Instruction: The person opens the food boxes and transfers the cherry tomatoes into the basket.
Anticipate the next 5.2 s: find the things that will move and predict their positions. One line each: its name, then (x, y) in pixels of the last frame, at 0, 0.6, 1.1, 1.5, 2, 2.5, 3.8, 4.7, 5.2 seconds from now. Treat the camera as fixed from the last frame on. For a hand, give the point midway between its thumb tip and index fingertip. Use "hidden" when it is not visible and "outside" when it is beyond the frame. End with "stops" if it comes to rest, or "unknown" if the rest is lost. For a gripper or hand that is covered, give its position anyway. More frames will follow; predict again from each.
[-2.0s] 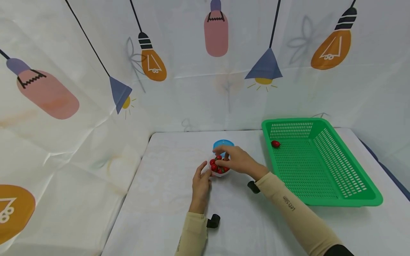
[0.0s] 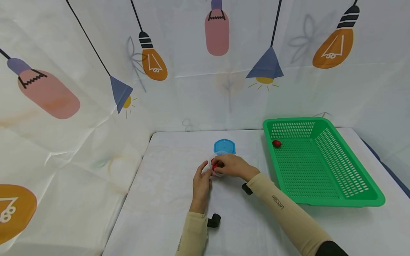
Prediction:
red cherry tomato: (215, 166) (215, 166) (215, 166) (215, 166) (215, 165) (215, 164) (218, 154) (223, 143) (233, 134)
right hand: (214, 170) (214, 170) (214, 170) (214, 170) (214, 169) (214, 168) (215, 159) (223, 145) (233, 137)

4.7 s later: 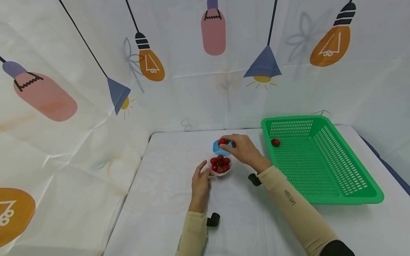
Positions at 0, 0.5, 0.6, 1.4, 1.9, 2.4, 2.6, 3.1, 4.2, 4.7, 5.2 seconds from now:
red cherry tomato: (222, 142) (232, 134) (234, 133) (252, 123) (263, 119) (273, 119) (276, 121) (281, 125) (284, 137) stops
right hand: (221, 145) (232, 136) (233, 135) (253, 123) (263, 120) (274, 119) (278, 121) (282, 126) (287, 137) stops

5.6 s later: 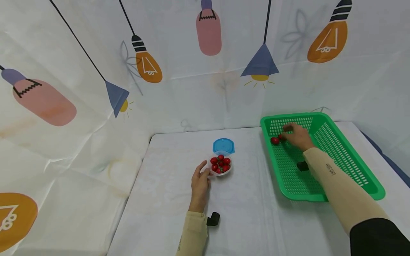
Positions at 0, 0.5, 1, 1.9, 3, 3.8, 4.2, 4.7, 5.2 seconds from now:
right hand: (285, 131) (275, 124) (257, 119) (228, 131) (212, 155) (213, 164) stops

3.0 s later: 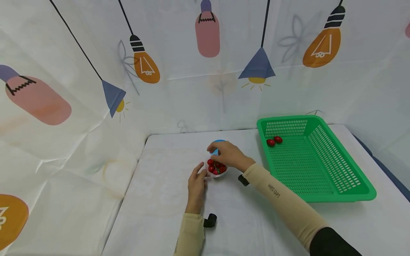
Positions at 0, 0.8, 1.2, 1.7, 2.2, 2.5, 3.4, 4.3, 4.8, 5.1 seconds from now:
red cherry tomato: (211, 162) (210, 162) (210, 162) (210, 162) (209, 160) (209, 157) (212, 145) (228, 131) (238, 124) (247, 119)
right hand: (210, 156) (210, 165) (210, 166) (210, 165) (209, 163) (209, 160) (212, 147) (227, 132) (238, 124) (247, 121)

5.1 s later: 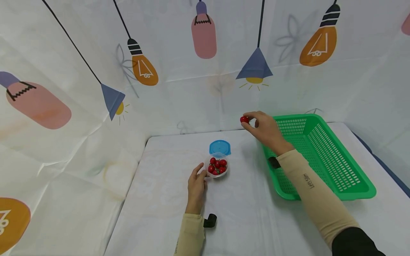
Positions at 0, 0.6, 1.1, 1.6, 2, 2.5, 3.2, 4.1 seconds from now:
red cherry tomato: (245, 119) (265, 116) (276, 117) (282, 123) (283, 130) (285, 135) (285, 137) (284, 139)
right hand: (245, 121) (265, 116) (277, 117) (282, 123) (284, 130) (287, 137) (288, 139) (287, 135)

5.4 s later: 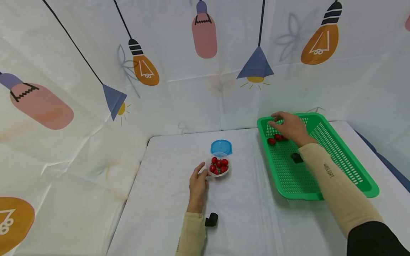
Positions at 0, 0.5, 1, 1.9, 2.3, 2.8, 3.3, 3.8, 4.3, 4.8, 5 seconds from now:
right hand: (272, 120) (260, 117) (248, 122) (228, 135) (222, 143) (217, 157) (215, 171) (216, 178) stops

